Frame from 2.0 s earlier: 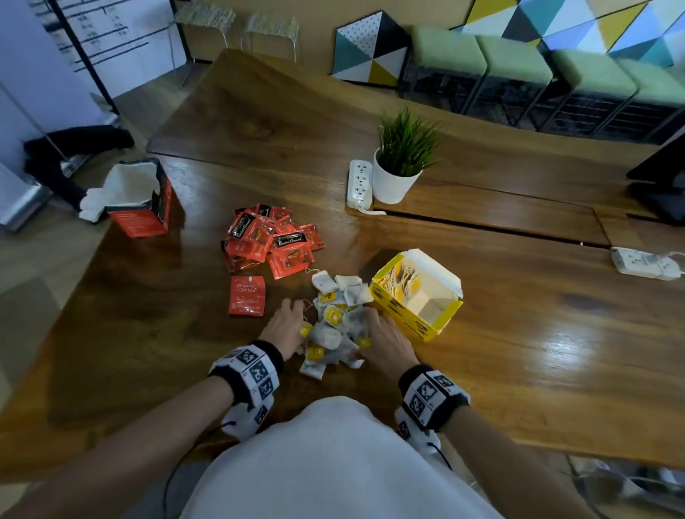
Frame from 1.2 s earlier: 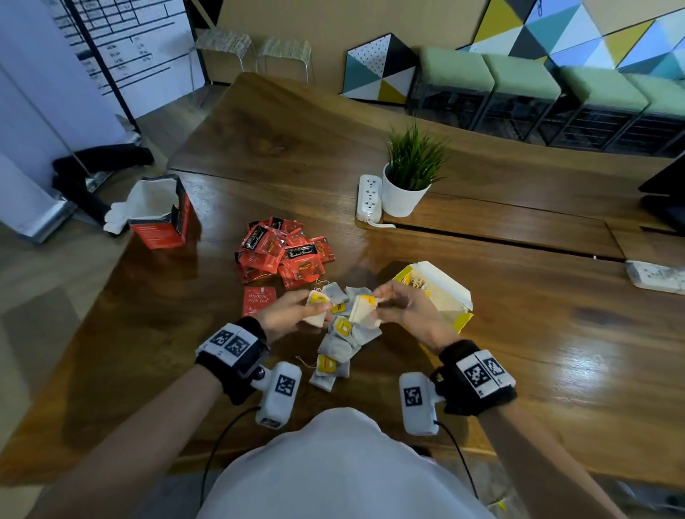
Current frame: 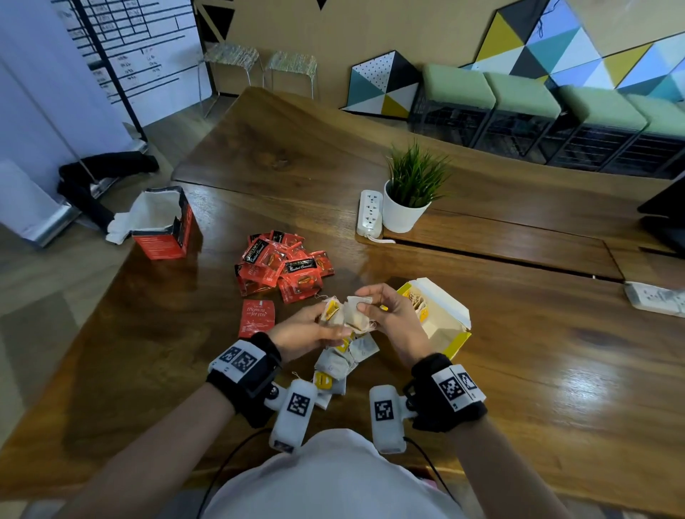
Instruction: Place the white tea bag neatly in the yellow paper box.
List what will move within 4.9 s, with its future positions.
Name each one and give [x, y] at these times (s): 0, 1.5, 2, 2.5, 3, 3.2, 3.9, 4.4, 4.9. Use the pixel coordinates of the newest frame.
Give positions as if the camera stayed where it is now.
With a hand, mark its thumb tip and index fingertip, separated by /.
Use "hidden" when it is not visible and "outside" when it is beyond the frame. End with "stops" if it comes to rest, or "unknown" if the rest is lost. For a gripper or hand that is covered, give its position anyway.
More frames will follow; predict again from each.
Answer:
bunch of white tea bags with yellow tags: [342, 315] [354, 310] [377, 305] [385, 310] [383, 323] [371, 315] [328, 313] [339, 324] [421, 313]
left hand: [349, 333]/[355, 313] [362, 321]/[369, 314] [378, 312]/[389, 309] [384, 309]/[397, 307] [375, 304]/[396, 307] [366, 299]/[385, 305] [329, 293]/[351, 307] [335, 341]/[324, 284] [396, 320]/[383, 268]
right hand: [356, 306]/[356, 296] [390, 311]/[391, 306] [378, 321]/[386, 309] [411, 309]/[418, 299] [389, 316]/[390, 304] [387, 323]/[381, 298] [335, 325]/[333, 321] [335, 333]/[343, 297] [427, 316]/[423, 305]

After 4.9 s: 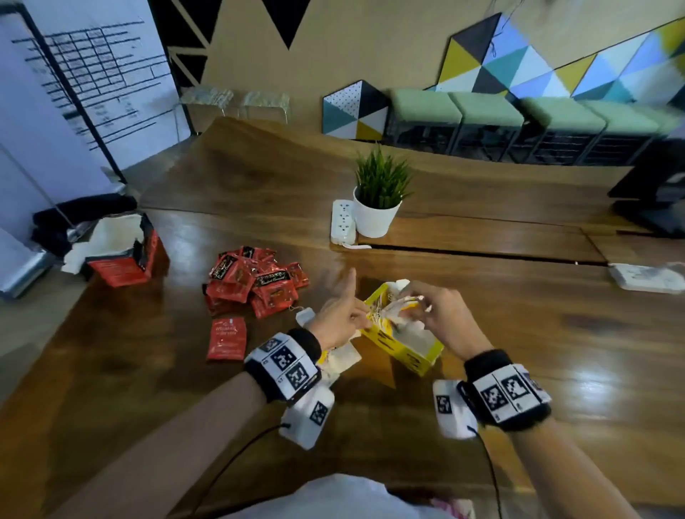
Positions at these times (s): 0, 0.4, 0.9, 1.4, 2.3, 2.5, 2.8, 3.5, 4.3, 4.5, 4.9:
bunch of white tea bags with yellow tags: [398, 310] [396, 324] [396, 321] [400, 317] hidden hidden hidden hidden hidden hidden hidden
bunch of white tea bags with yellow tags: hidden hidden hidden hidden [316, 339] [321, 332] [303, 344] [316, 342] [329, 319] [334, 319] [328, 327]
left hand: [373, 321]/[354, 269] [357, 314]/[367, 300] [358, 317]/[369, 299] [306, 380]/[293, 360] [312, 345]/[323, 337] [314, 341]/[321, 331] [307, 340]/[310, 336] [316, 343]/[323, 318] [326, 327]/[337, 310] [329, 344]/[341, 328] [318, 337]/[334, 331]
right hand: [404, 313]/[398, 301] [411, 334]/[392, 334] [403, 333]/[394, 321] [340, 373]/[327, 344] [350, 324]/[346, 318] [341, 322]/[333, 315] [338, 324]/[331, 317] [347, 316]/[342, 308] [334, 305]/[328, 303] [337, 307]/[333, 300] [335, 321]/[330, 311]

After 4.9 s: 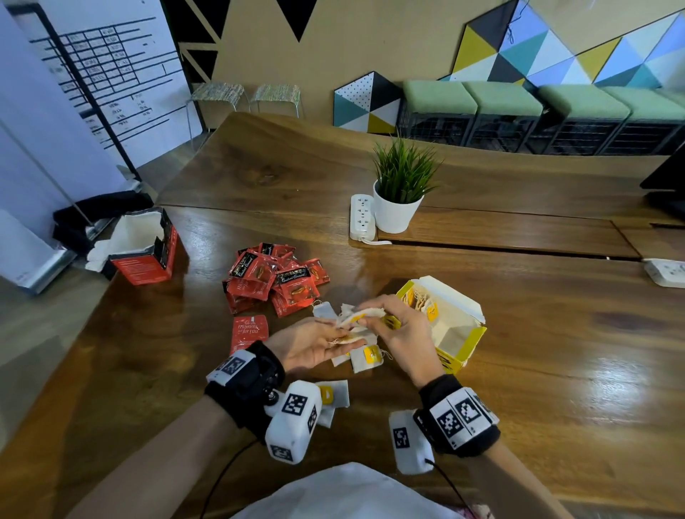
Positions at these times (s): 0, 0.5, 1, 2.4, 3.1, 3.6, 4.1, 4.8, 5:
bunch of white tea bags with yellow tags: [354, 325] [341, 327] [357, 330] [340, 310] [333, 352] [347, 350] [351, 339] [367, 336] [369, 327]
left hand: [344, 336]/[360, 329] [334, 332]/[361, 314] [356, 310]/[370, 317] [334, 295]/[352, 292] [332, 309]/[354, 337] [350, 342]/[362, 335] [354, 310]/[369, 320] [367, 308]/[382, 322] [366, 284]/[389, 310]
right hand: [362, 320]/[357, 309] [364, 337]/[351, 328] [362, 322]/[368, 304] [357, 312]/[359, 317] [373, 337]/[375, 324] [387, 331]/[377, 327] [394, 314]/[400, 317] [396, 321]/[387, 310] [386, 284]/[378, 286]

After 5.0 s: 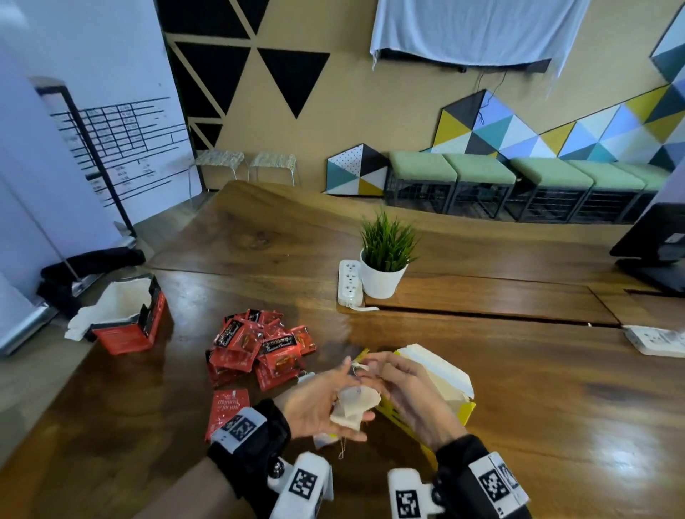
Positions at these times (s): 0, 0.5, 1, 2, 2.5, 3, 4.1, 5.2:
bunch of white tea bags with yellow tags: [353, 407] [339, 408] [317, 419] [318, 414] [328, 411] [333, 412] [333, 407] [375, 400]
left hand: [350, 360]/[374, 387] [334, 355]/[359, 387] [326, 399]/[341, 399] [320, 382]/[336, 384] [330, 408]/[345, 402] [327, 381]/[349, 391] [327, 370]/[357, 388] [374, 414]/[349, 341]
right hand: [370, 361]/[362, 362] [346, 395]/[353, 390] [354, 381]/[359, 385] [341, 406]/[351, 411] [340, 410]/[348, 412] [360, 398]/[365, 381] [342, 411]/[335, 403] [374, 411]/[370, 384]

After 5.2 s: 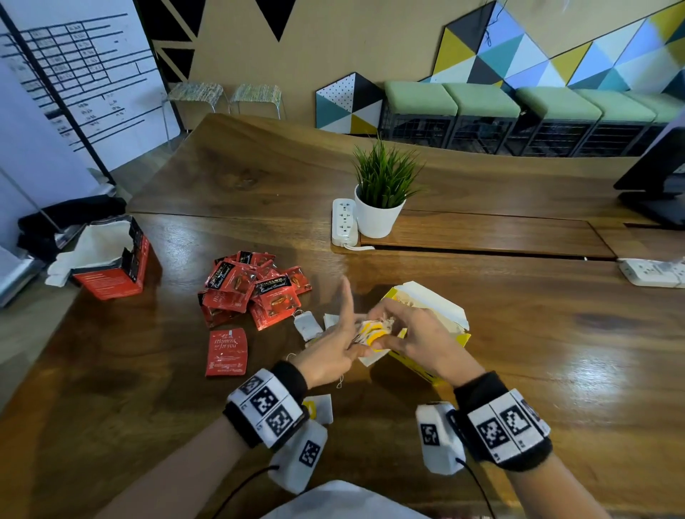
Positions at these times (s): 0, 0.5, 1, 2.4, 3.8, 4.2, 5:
bunch of white tea bags with yellow tags: [372, 333] [428, 334] [414, 326] [425, 332] stops
bunch of white tea bags with yellow tags: hidden hidden hidden [320, 339] [302, 337] [310, 339] [321, 344]
left hand: [372, 346]/[346, 276] [383, 324]/[374, 290] [358, 332]/[362, 295] [316, 369]/[318, 344] [305, 333]/[313, 323] [314, 330]/[319, 325] [320, 331]/[336, 330]
right hand: [372, 344]/[367, 318] [438, 328]/[419, 317] [425, 334]/[409, 314] [334, 351]/[335, 341] [344, 338]/[349, 334] [344, 353]/[346, 342] [325, 355]/[321, 344]

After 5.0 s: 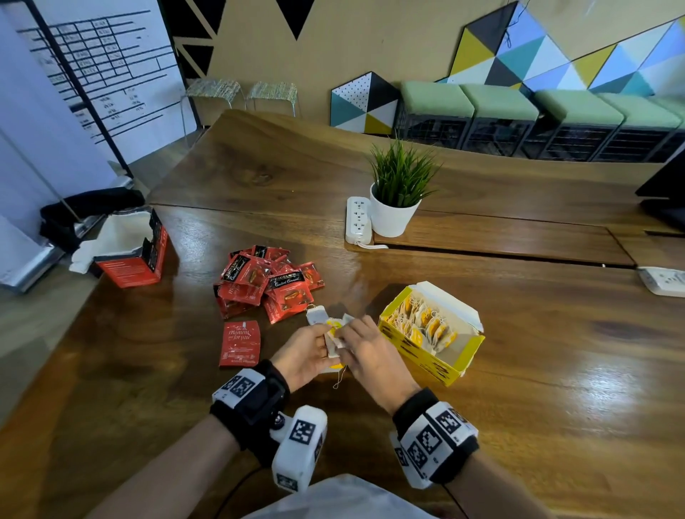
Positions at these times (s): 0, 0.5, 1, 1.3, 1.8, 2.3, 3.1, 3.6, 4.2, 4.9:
bunch of white tea bags with yellow tags: [334, 339] [338, 343] [338, 341] [332, 338] [324, 335] [316, 336] [337, 342] [343, 338] [449, 344] [441, 342]
left hand: [333, 326]/[348, 326] [339, 354]/[351, 335] [340, 349]/[353, 334] [334, 343]/[345, 332] [325, 341]/[335, 331] [319, 340]/[330, 332] [331, 318]/[353, 329] [342, 351]/[353, 329] [403, 311]/[389, 276] [358, 302]/[356, 269]
right hand: [338, 351]/[334, 340] [348, 325]/[343, 330] [364, 305]/[362, 311] [353, 317]/[355, 314] [351, 348]/[349, 325] [333, 375]/[330, 339] [342, 346]/[343, 337] [357, 339]/[355, 324] [459, 341]/[448, 333] [433, 327]/[417, 296]

